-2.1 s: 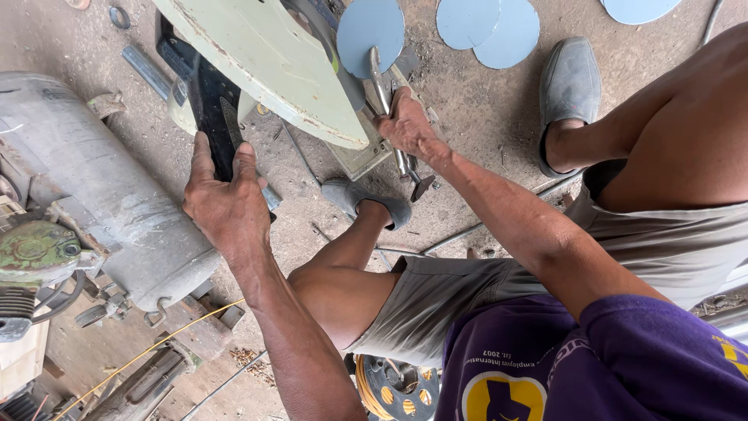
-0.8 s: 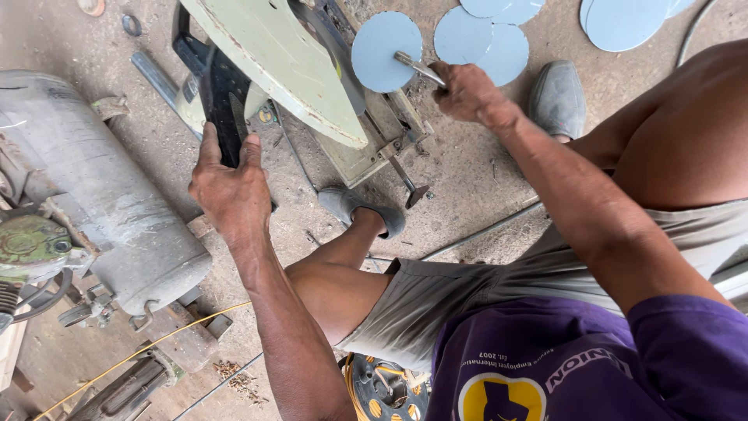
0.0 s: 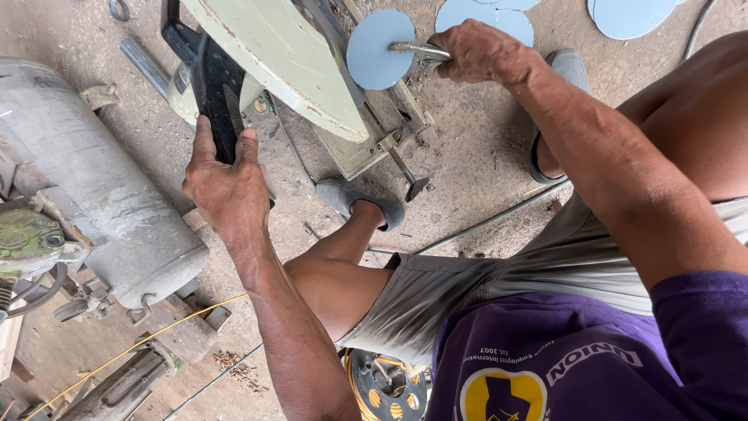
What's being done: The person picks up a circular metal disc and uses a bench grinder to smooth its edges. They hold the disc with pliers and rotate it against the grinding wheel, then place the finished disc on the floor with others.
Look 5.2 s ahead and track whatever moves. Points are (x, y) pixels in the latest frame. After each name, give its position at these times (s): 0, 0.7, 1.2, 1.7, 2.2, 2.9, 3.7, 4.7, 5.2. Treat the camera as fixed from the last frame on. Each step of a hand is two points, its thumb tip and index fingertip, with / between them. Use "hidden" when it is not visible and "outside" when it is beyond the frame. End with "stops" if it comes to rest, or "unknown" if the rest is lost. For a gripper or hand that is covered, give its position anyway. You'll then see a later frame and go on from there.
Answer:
light blue metal disc: (381, 49) outside (390, 17) (387, 17) (374, 36) (388, 68) (374, 31) (386, 53) (382, 51)
metal locking pliers: (448, 55) (454, 28) (455, 44) (442, 80) (430, 54) (458, 39) (406, 99) (406, 128) (413, 121)
right hand: (439, 75)/(432, 59) (446, 34)/(452, 20) (433, 62)/(451, 33) (413, 82)/(417, 55) (418, 57)/(426, 52) (441, 69)/(439, 49) (385, 64)/(379, 65) (392, 118)/(398, 114) (384, 108)/(401, 105)

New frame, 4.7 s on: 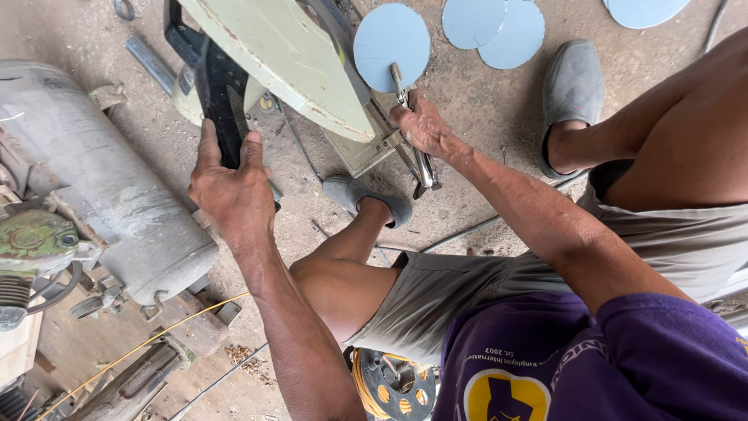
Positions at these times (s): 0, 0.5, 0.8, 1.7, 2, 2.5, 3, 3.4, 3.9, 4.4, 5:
light blue metal disc: (392, 48) (388, 45) (392, 41) (382, 44) (394, 52) (374, 31) (388, 48) (399, 59) (392, 32) (389, 37) (382, 39)
metal locking pliers: (413, 124) (420, 117) (428, 108) (411, 120) (447, 96) (426, 71) (454, 34) (450, 41) (455, 52) (438, 82) (432, 73)
right hand: (398, 115)/(405, 109) (390, 104)/(407, 100) (399, 97)/(407, 92) (389, 109)/(398, 106) (420, 102)/(418, 94) (423, 74)/(413, 72) (456, 37)/(446, 30) (454, 44)/(454, 38) (454, 72)/(462, 39) (427, 90)/(422, 63) (445, 85)/(427, 64)

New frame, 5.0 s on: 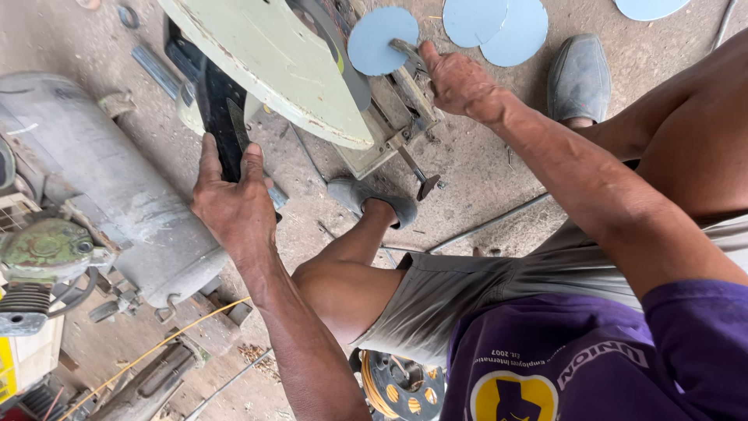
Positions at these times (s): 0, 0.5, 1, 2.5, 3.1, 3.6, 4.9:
light blue metal disc: (382, 41) (388, 40) (368, 49) (382, 60) (413, 51) (381, 42) (403, 94)
metal locking pliers: (434, 72) (455, 80) (413, 113) (409, 119) (443, 111) (407, 108) (447, 132)
right hand: (447, 84)/(429, 64) (444, 98)/(436, 72) (409, 131)/(414, 106) (402, 129)/(411, 99) (427, 123)/(439, 91) (399, 123)/(417, 99) (447, 144)/(452, 118)

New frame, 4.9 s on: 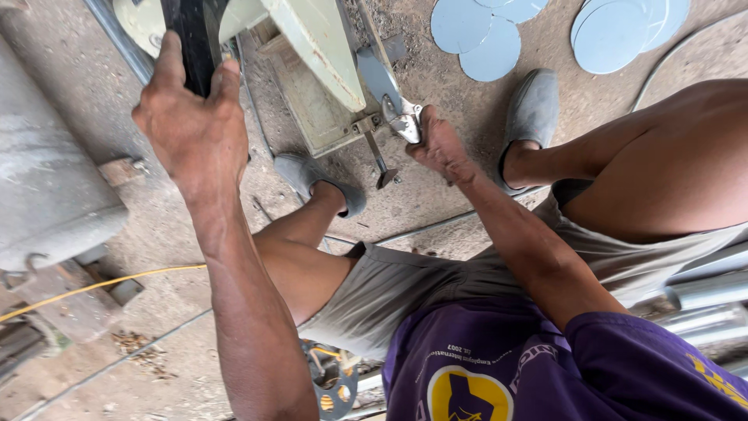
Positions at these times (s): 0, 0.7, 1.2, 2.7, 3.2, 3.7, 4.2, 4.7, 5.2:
light blue metal disc: (379, 80) (398, 18) (393, 35) (374, 17) outside (364, 1) (370, 2) stops
metal locking pliers: (413, 129) (442, 73) (462, 60) (438, 13) (419, 34) (399, 55) (407, 54) (405, 59) (415, 55)
left hand: (230, 66)/(186, 40) (258, 55)/(208, 47) (243, 75)/(158, 45) (245, 85)/(161, 54) (244, 84)/(163, 49) (245, 84)/(160, 54) (244, 82)/(160, 52) (246, 82)/(164, 50) (246, 80)/(166, 49)
right hand: (411, 141)/(421, 116) (440, 87)/(446, 71) (452, 65)/(454, 60) (423, 22)/(430, 11) (423, 37)/(418, 28) (399, 63)/(399, 46) (409, 66)/(407, 50) (405, 72)/(403, 51) (414, 68)/(414, 53)

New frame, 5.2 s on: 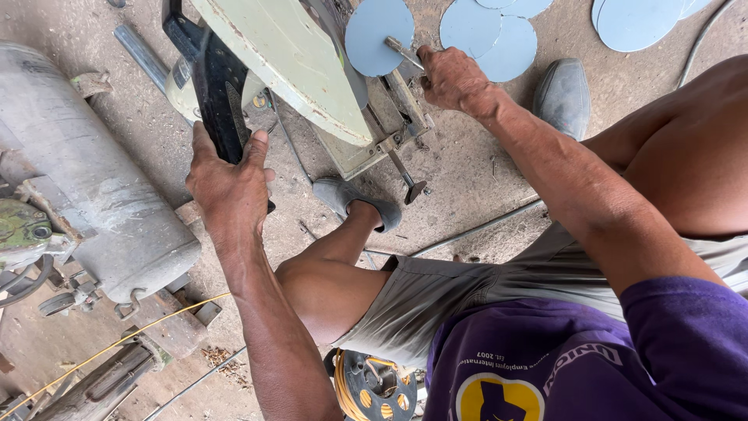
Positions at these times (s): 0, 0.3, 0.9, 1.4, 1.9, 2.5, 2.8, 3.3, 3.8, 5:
light blue metal disc: (379, 35) (403, 55) (379, 37) (381, 41) (381, 40) (379, 39) (381, 41) (389, 49) (393, 92) (395, 114)
metal locking pliers: (429, 69) (473, 48) (404, 103) (405, 108) (405, 108) (400, 107) (406, 110) (420, 110) (451, 134) (438, 142)
right hand: (429, 81)/(428, 67) (462, 76)/(458, 54) (387, 106)/(392, 93) (389, 116)/(396, 101) (388, 113)/(393, 102) (385, 111)/(391, 103) (389, 112)/(395, 104) (401, 101)/(402, 105) (420, 135)/(416, 141) (439, 156)/(446, 135)

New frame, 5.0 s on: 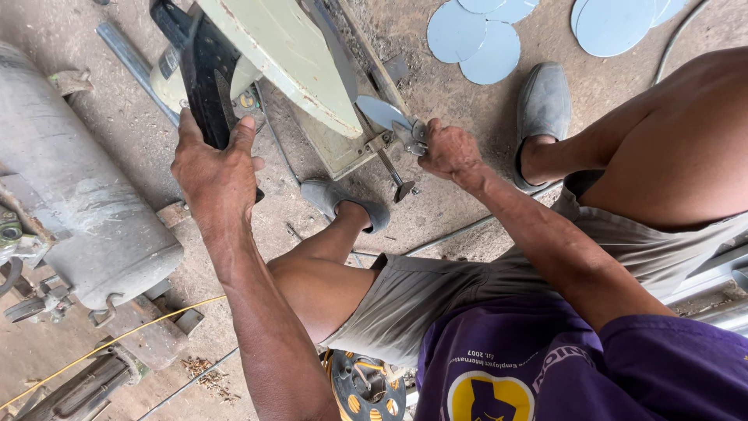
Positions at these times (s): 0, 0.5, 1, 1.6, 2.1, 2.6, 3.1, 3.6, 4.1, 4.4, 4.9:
light blue metal disc: (383, 115) (374, 80) (367, 82) (369, 68) (400, 49) (361, 49) (379, 93) (367, 81) (401, 94) (436, 44) (402, 40)
metal locking pliers: (425, 143) (420, 131) (406, 130) (393, 125) (418, 109) (385, 113) (408, 144) (397, 134) (443, 140) (466, 110) (445, 76)
left hand: (252, 122)/(190, 112) (249, 124)/(191, 107) (248, 130)/(186, 116) (250, 128)/(188, 113) (249, 127)/(189, 112) (252, 126)/(192, 113) (250, 121)/(207, 109) (253, 119)/(195, 105) (250, 108)/(228, 110) (255, 97)/(224, 102) (252, 110)/(228, 114)
right hand: (427, 156)/(434, 136) (400, 144)/(413, 121) (400, 121)/(396, 123) (385, 117)/(388, 118) (406, 113)/(416, 94) (382, 128)/(396, 106) (400, 159)/(413, 136) (394, 147)/(407, 122) (435, 152)/(440, 135) (453, 120)/(446, 111) (436, 83)/(439, 73)

